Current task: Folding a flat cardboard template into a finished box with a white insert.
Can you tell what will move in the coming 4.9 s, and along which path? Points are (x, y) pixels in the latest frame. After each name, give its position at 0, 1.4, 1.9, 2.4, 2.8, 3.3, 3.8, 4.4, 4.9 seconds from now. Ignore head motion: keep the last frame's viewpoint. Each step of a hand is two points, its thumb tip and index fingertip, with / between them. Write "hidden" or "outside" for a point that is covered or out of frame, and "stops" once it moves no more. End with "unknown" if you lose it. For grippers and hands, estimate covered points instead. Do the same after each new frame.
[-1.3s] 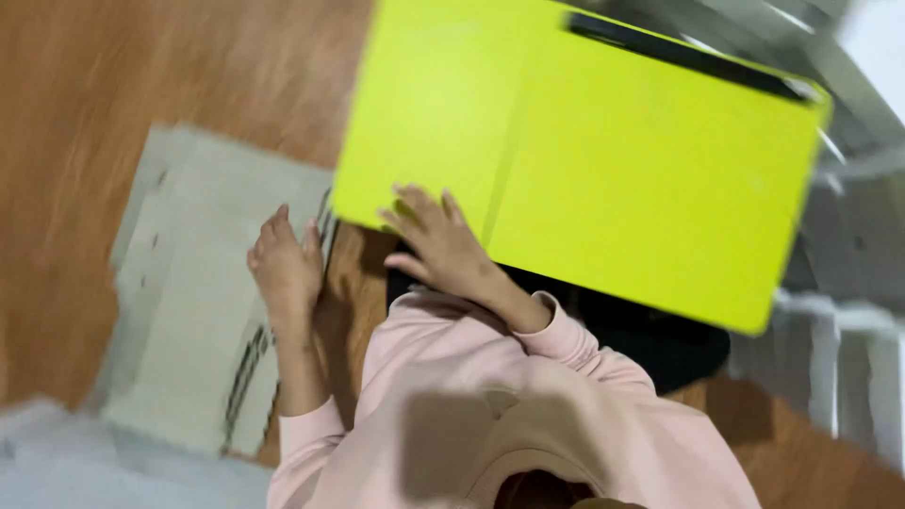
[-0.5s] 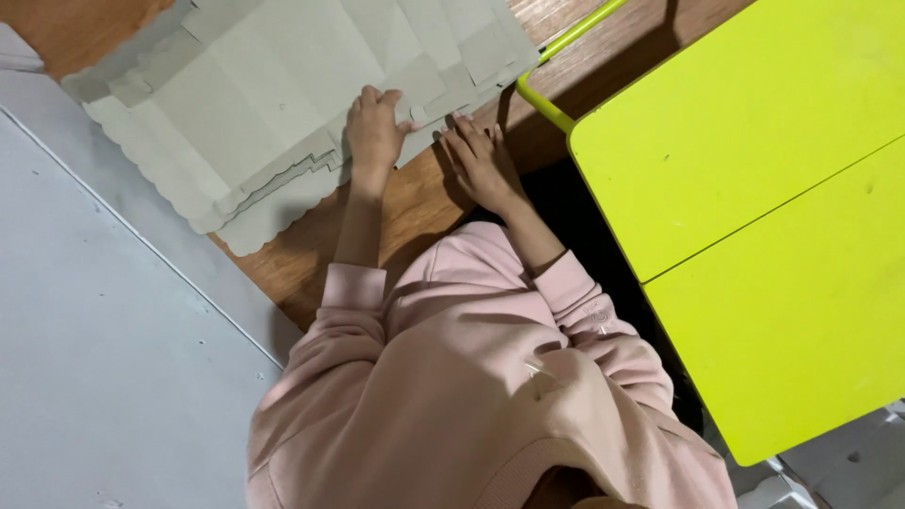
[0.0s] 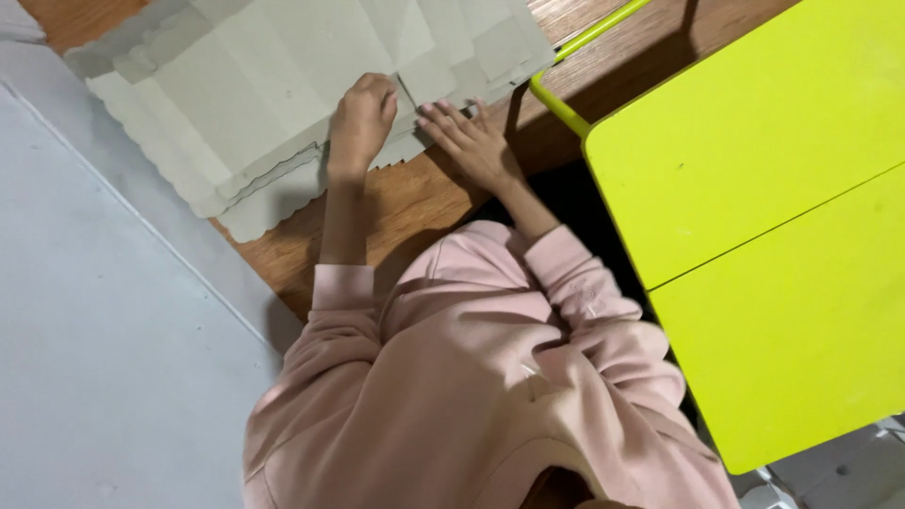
grey and white cardboard box template: (290, 85) (815, 361) (803, 350) (817, 320) (826, 324) (856, 316) (853, 308) (869, 344) (829, 335)
left hand: (392, 94)/(394, 96) (733, 326)/(749, 329) (732, 375)/(763, 354) (666, 374)/(737, 349) (682, 368)/(717, 346) (765, 334)/(801, 320) (774, 365)/(809, 328) (759, 416)/(798, 360) (807, 358)/(831, 326)
right hand: (462, 132)/(419, 117) (858, 428)/(876, 407) (640, 426)/(708, 389) (662, 375)/(738, 356) (700, 396)/(730, 371) (766, 404)/(811, 385) (707, 325)/(751, 309) (787, 410)/(809, 390) (679, 331)/(723, 317)

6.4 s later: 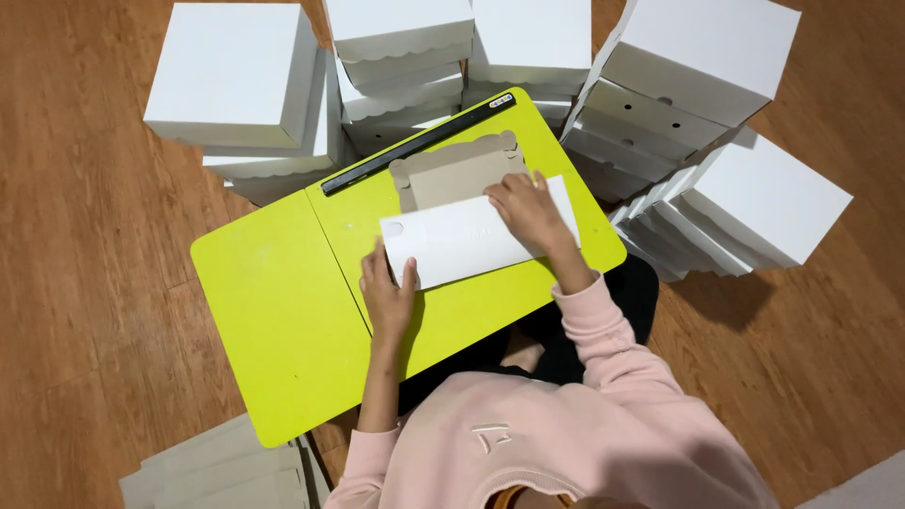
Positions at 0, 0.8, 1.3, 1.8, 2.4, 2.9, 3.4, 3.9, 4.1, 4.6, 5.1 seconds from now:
grey and white cardboard box template: (467, 219) (464, 225) (460, 226) (458, 227) (454, 238) (460, 233) (464, 230) (467, 231) (464, 230) (472, 235) (471, 237)
left hand: (410, 263)/(380, 241) (421, 254)/(399, 227) (419, 218)/(384, 194) (403, 206)/(396, 199) (385, 219)/(387, 187) (421, 268)/(423, 199) (433, 283)/(430, 189) (433, 286)/(437, 190) (429, 281)/(423, 182) (432, 244)/(437, 205) (431, 280)/(442, 198)
right hand: (484, 201)/(487, 198) (497, 243)/(504, 210) (431, 275)/(428, 239) (438, 281)/(434, 225) (408, 322)/(403, 251) (426, 275)/(416, 254) (451, 214)/(469, 183) (427, 239)/(429, 205) (445, 205)/(447, 175) (454, 204)/(449, 163) (446, 215)/(447, 181)

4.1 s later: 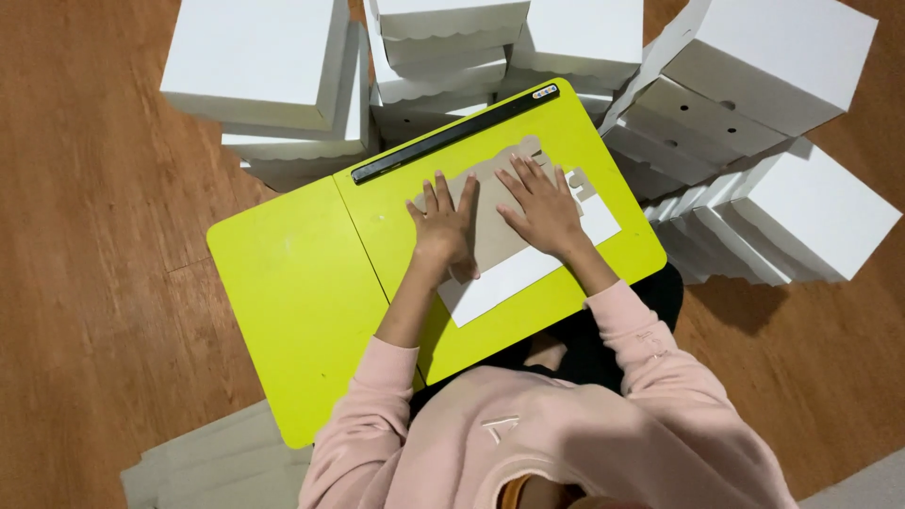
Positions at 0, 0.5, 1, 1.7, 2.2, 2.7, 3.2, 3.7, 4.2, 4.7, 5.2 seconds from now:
grey and white cardboard box template: (512, 230) (517, 236) (517, 238) (519, 235) (521, 235) (520, 237) (519, 243) (517, 238) (518, 244) (507, 242) (480, 240)
left hand: (473, 283)/(470, 177) (471, 241)/(478, 201) (475, 281)/(489, 195) (485, 282)/(489, 178) (484, 278)/(491, 180) (477, 289)/(487, 184) (474, 273)/(483, 185) (490, 289)/(485, 190) (555, 278)/(520, 199) (533, 233)/(491, 190) (492, 211)/(451, 180)
right hand: (494, 204)/(495, 171) (501, 203)/(501, 159) (492, 213)/(493, 177) (499, 206)/(497, 168) (499, 223)/(493, 186) (486, 239)/(482, 200) (470, 261)/(468, 222) (535, 182)/(552, 145) (517, 196)/(528, 155) (534, 225)/(538, 197) (505, 306)/(474, 287)

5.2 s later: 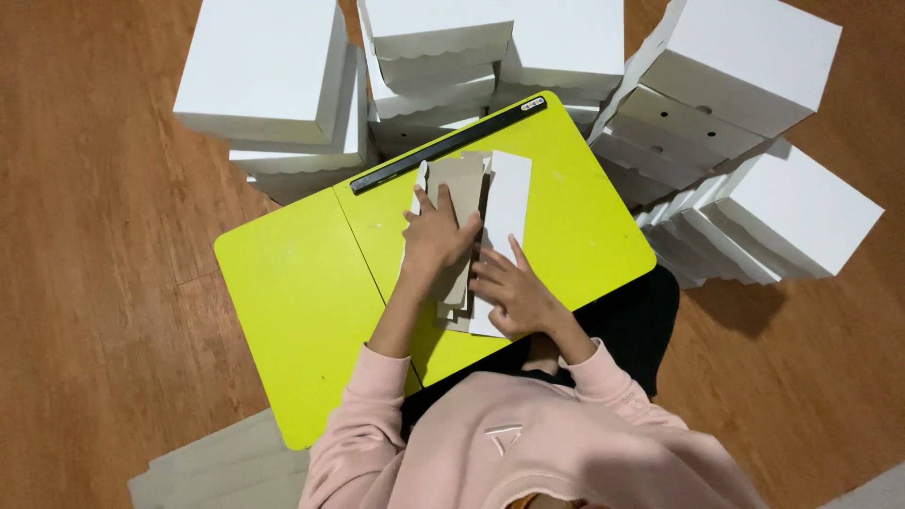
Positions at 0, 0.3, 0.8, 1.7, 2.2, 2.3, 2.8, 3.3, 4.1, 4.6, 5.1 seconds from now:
grey and white cardboard box template: (471, 243) (458, 248) (465, 245) (455, 247) (443, 240) (429, 241) (426, 217) (433, 222) (442, 239) (452, 236) (451, 238)
left hand: (481, 215)/(442, 187) (458, 225)/(424, 198) (513, 296)/(499, 246) (544, 344)/(517, 307) (526, 316)/(519, 300) (522, 293)/(519, 285) (509, 240)/(510, 213) (505, 255)/(504, 218) (458, 334)/(448, 299) (477, 277)/(456, 246) (483, 291)/(460, 254)
right hand: (497, 307)/(466, 289) (526, 316)/(508, 308) (565, 313)/(558, 292) (495, 254)/(484, 229) (491, 257)/(472, 238) (503, 236)/(486, 229) (526, 222)/(515, 207) (495, 237)/(502, 207) (480, 290)/(474, 245) (489, 294)/(483, 250) (486, 292)/(481, 250)

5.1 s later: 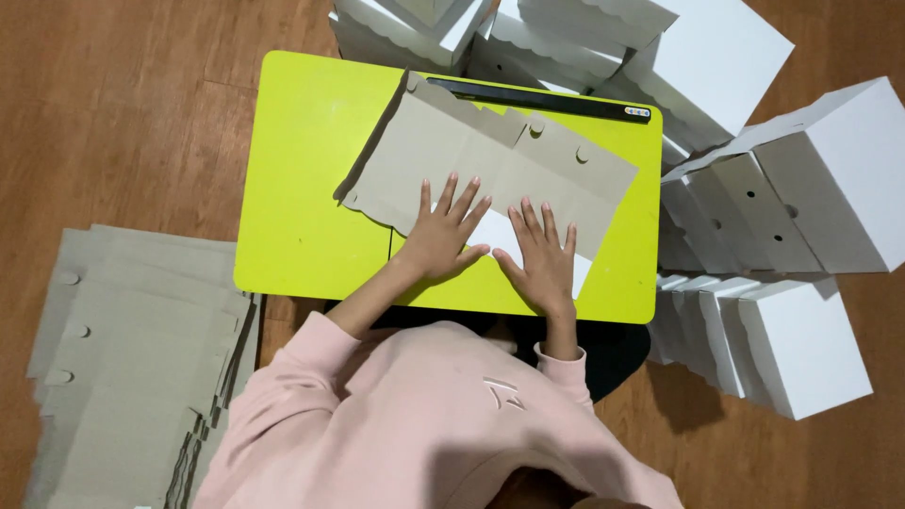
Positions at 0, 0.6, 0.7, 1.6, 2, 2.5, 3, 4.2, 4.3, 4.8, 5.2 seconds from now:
grey and white cardboard box template: (491, 181) (490, 182) (490, 181) (481, 179) (505, 172) (532, 196) (526, 218) (517, 198) (518, 197) (513, 193) (513, 188)
left hand: (491, 246)/(490, 201) (424, 213)/(430, 197) (432, 203)/(437, 183) (301, 203)/(303, 164) (351, 138)/(347, 126) (466, 63)/(463, 47) (566, 116)/(551, 74) (577, 108)/(552, 65) (577, 107)/(552, 64) (557, 83)/(541, 39) (552, 79)/(531, 27)

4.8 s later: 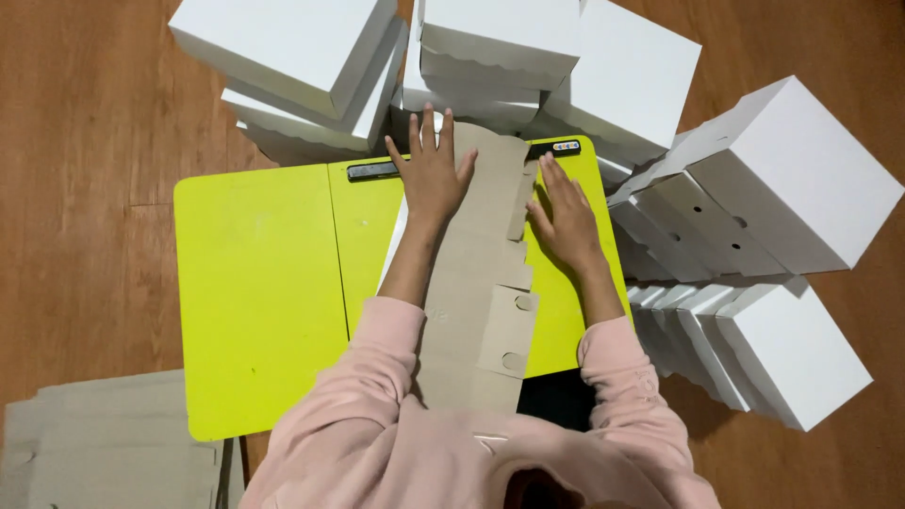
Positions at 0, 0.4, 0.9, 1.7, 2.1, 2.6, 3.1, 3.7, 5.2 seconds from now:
grey and white cardboard box template: (464, 269) (461, 266) (463, 263) (451, 255) (452, 262) (447, 256) (448, 256) (446, 255) (469, 289)
left hand: (479, 152)/(452, 113) (474, 149)/(439, 105) (473, 148)/(439, 112) (431, 122)/(409, 92) (431, 125)/(407, 100) (432, 123)/(410, 96) (434, 123)/(414, 94) (436, 127)/(415, 101) (369, 444)/(367, 345)
right hand: (523, 202)/(530, 163) (536, 250)/(521, 182) (468, 254)/(472, 209) (530, 251)/(505, 217) (502, 309)/(492, 228) (437, 305)/(432, 257) (518, 323)/(472, 315) (455, 386)/(428, 324) (388, 373)/(390, 326)

